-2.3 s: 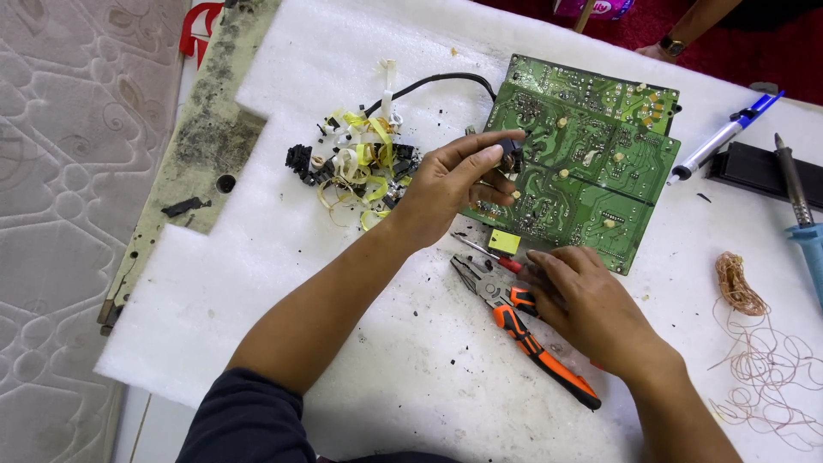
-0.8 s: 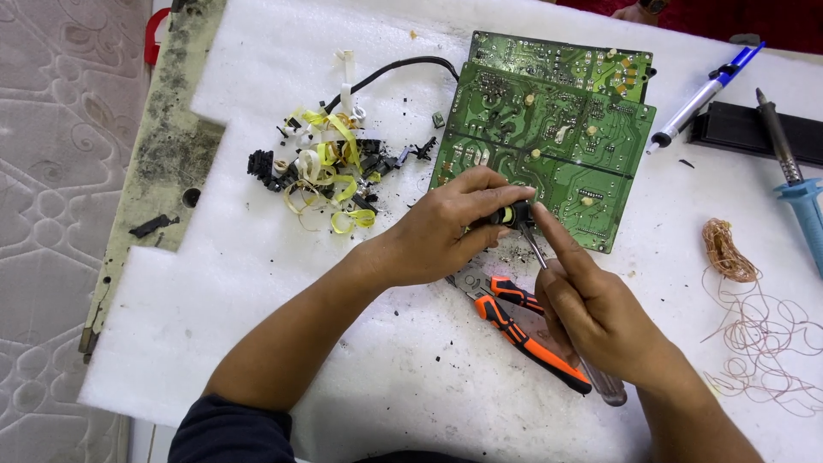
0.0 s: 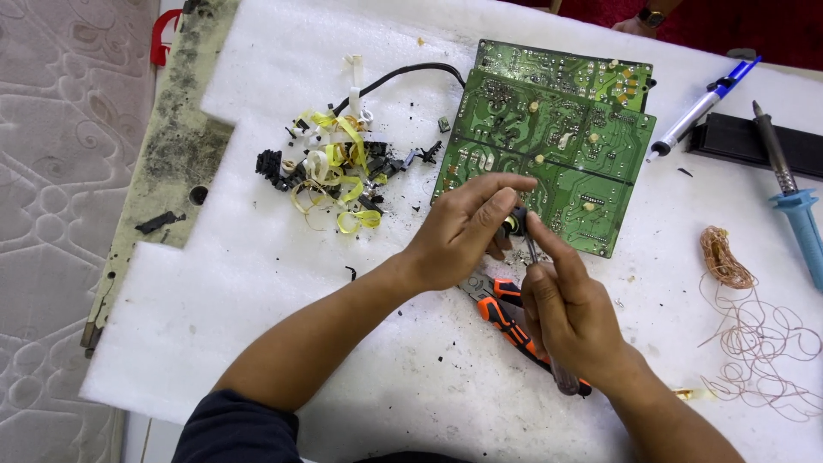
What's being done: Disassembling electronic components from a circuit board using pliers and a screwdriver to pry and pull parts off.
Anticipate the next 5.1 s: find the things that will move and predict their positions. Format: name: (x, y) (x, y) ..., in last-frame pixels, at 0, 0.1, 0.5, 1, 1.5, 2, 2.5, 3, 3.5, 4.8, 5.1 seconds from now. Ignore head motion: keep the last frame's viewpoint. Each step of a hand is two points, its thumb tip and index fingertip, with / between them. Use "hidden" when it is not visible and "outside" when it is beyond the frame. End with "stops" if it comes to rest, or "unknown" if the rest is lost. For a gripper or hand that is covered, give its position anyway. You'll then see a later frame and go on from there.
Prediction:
small black transformer with copper winding: (514, 223) (505, 239) (490, 222) (496, 235) (505, 243) (493, 237) (484, 226) (502, 217) (505, 210) (475, 253) (499, 219)
screwdriver with clear and red handle: (547, 302) (537, 313) (549, 324) (535, 319) (536, 318) (558, 319) (534, 324) (556, 304) (553, 323) (562, 323) (563, 318)
left hand: (509, 196)/(534, 185) (507, 199)/(519, 238) (491, 184)/(515, 207) (504, 191)/(528, 224) (499, 208)/(530, 230) (513, 199)/(546, 217) (499, 183)/(541, 202) (515, 237)/(536, 198) (518, 226)/(523, 178) (484, 285)/(477, 246) (508, 244)/(507, 218)
right hand: (535, 276)/(533, 221) (524, 281)/(514, 229) (527, 283)/(509, 220) (513, 284)/(508, 213) (521, 278)/(509, 224) (538, 272)/(516, 216) (512, 299)/(508, 226) (535, 276)/(529, 214) (538, 280)/(532, 206) (529, 299)/(497, 254) (538, 290)/(523, 218)

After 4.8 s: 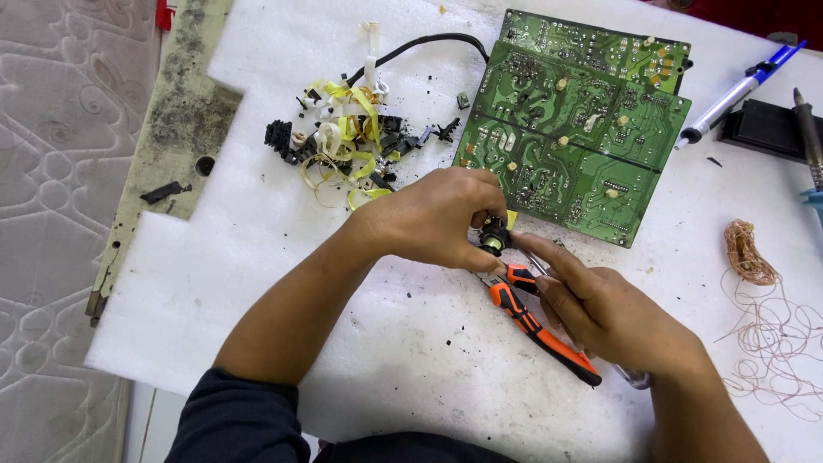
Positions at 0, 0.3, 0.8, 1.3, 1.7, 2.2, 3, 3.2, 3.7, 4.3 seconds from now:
small black transformer with copper winding: (492, 237) (522, 201) (515, 206) (519, 206) (527, 215) (518, 218) (522, 208) (522, 208) (502, 183) (517, 188)
screwdriver with clear and red handle: (579, 313) (584, 307) (559, 307) (542, 307) (551, 299) (575, 303) (554, 297) (557, 303) (534, 295) (546, 299)
left hand: (500, 270)/(494, 229) (531, 228)/(530, 201) (509, 157)/(538, 199) (504, 177)/(534, 198) (516, 179)/(530, 200) (529, 167)/(519, 217) (511, 164)/(533, 204) (512, 163)/(539, 201) (482, 146)/(518, 168) (497, 169)/(528, 169)
right hand: (545, 286)/(513, 238) (559, 277)/(547, 202) (539, 277)/(535, 203) (533, 271)/(534, 206) (543, 267)/(533, 217) (542, 281)/(537, 208) (537, 264)/(534, 214) (548, 261)/(540, 201) (523, 255)/(523, 184) (539, 248)/(535, 191)

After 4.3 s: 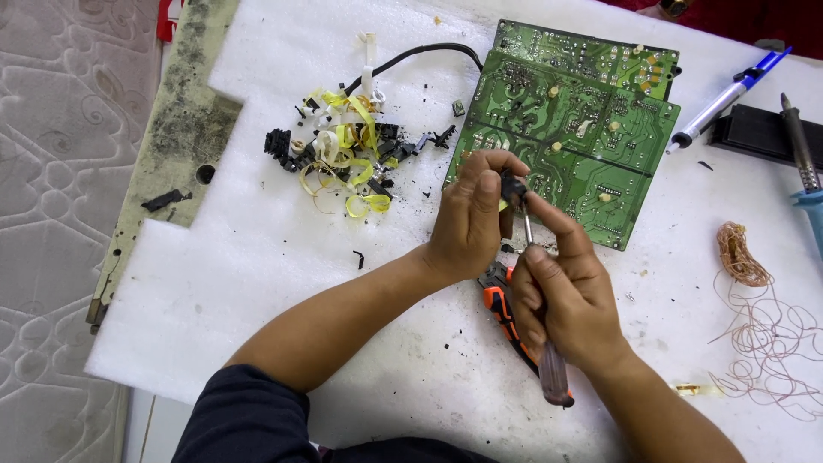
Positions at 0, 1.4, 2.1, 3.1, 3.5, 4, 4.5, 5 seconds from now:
small black transformer with copper winding: (511, 193) (507, 211) (502, 209) (497, 203) (501, 203) (506, 204) (494, 193) (482, 181)
screwdriver with clear and red handle: (540, 301) (531, 305) (581, 298) (527, 290) (536, 302) (534, 287) (561, 310) (516, 305)
left hand: (490, 174)/(522, 174) (491, 169)/(520, 197) (496, 151)/(524, 204) (484, 141)/(515, 194) (517, 182)/(507, 203) (485, 144)/(523, 194) (518, 185)/(489, 235) (494, 141)/(508, 171)
right hand: (533, 252)/(528, 195) (521, 272)/(521, 205) (561, 252)/(541, 194) (515, 263)/(510, 197) (517, 265)/(505, 206) (528, 260)/(526, 204) (539, 269)/(515, 223) (489, 264)/(472, 208)

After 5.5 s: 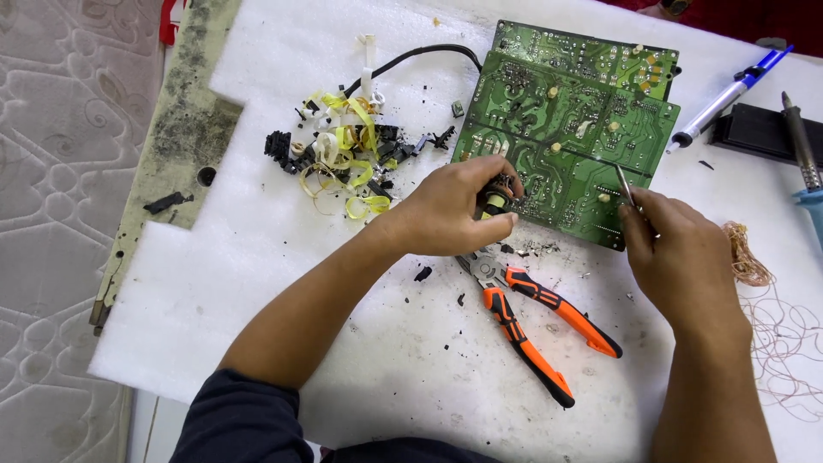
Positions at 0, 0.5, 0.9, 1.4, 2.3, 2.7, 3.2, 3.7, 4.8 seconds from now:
small black transformer with copper winding: (496, 197) (527, 244) (533, 248) (527, 228) (477, 125) (475, 116) (491, 138) (489, 135) (475, 154)
screwdriver with clear and red handle: (648, 234) (633, 243) stops
orange and black pliers: (517, 297) (517, 297) (517, 297) (517, 297) (532, 282) (535, 258) (541, 250) (541, 248) (525, 255)
left hand: (513, 220)/(515, 199) (541, 275)/(537, 234) (547, 288)/(548, 234) (543, 258)/(552, 206) (488, 154)/(493, 83) (469, 139)/(484, 92) (480, 157)/(500, 117) (480, 154)/(498, 115) (462, 124)/(487, 147)
right hand: (626, 212)/(629, 190) (550, 236)/(552, 227) (557, 239)/(562, 237) (575, 228)/(583, 222) (538, 306)/(532, 274) (572, 271)/(538, 245) (573, 267)/(540, 244) (574, 263)/(545, 240) (536, 283)/(539, 236)

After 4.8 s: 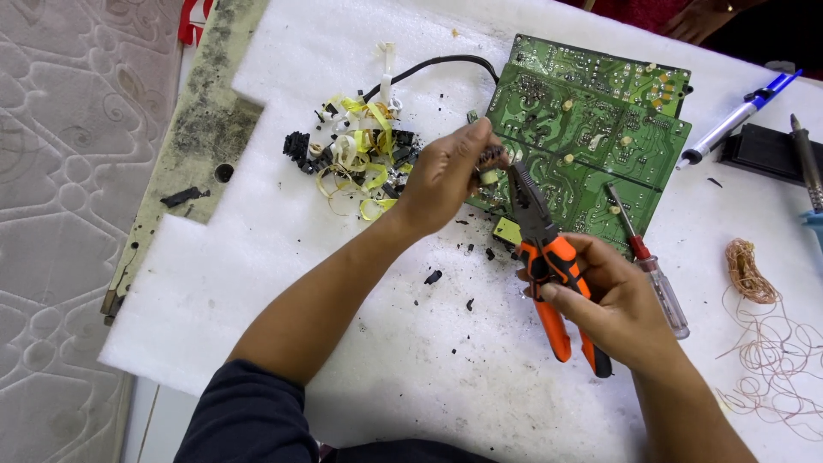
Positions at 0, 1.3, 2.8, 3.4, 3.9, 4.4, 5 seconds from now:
small black transformer with copper winding: (491, 162) (514, 166) (502, 193) (501, 207) (502, 199) (503, 191) (496, 187)
orange and black pliers: (548, 257) (545, 268) (525, 295) (540, 300) (531, 297) (530, 284) (536, 287)
left hand: (481, 133)/(503, 156) (500, 167)/(535, 138) (489, 154)/(532, 196) (511, 173)/(523, 220) (513, 174)/(508, 229) (499, 153)/(525, 193) (486, 142)/(517, 178)
right hand: (546, 291)/(549, 245) (560, 307)/(544, 286) (530, 298)/(503, 307) (542, 309)/(518, 306) (530, 306)/(514, 302) (538, 294)/(506, 267) (530, 304)/(536, 292)

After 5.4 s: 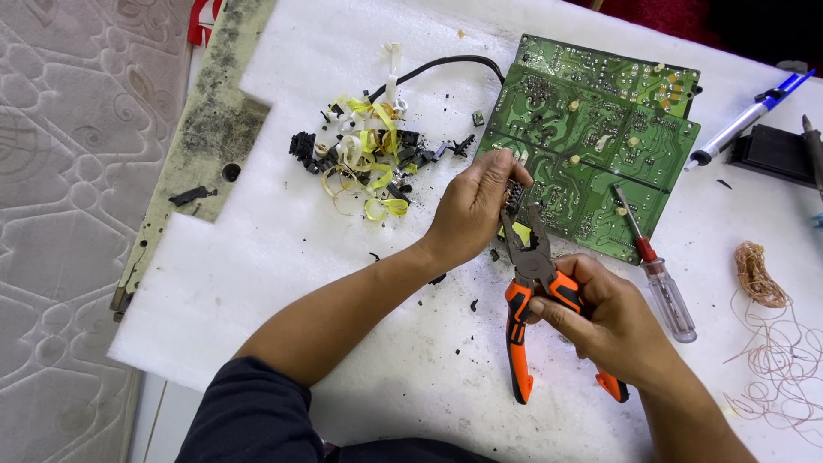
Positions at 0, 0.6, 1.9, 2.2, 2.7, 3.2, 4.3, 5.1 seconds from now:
small black transformer with copper winding: (513, 195) (513, 200) (509, 157) (505, 162) (509, 156) (519, 169) (528, 188) (528, 191)
orange and black pliers: (540, 288) (542, 290) (547, 259) (543, 261) (541, 265) (542, 275) (551, 296) (551, 298)
left hand: (503, 157)/(529, 184) (509, 167)/(522, 191) (501, 153)/(521, 148) (500, 151)/(521, 151) (503, 155)/(524, 146) (510, 174)/(536, 155) (510, 163)/(550, 179) (516, 164)/(549, 161)
right hand: (533, 308)/(538, 291) (543, 301)/(532, 291) (542, 287)/(537, 242) (548, 287)/(550, 245) (538, 280)/(538, 249) (534, 288)/(532, 261) (534, 324)/(525, 274) (528, 331)/(533, 284)

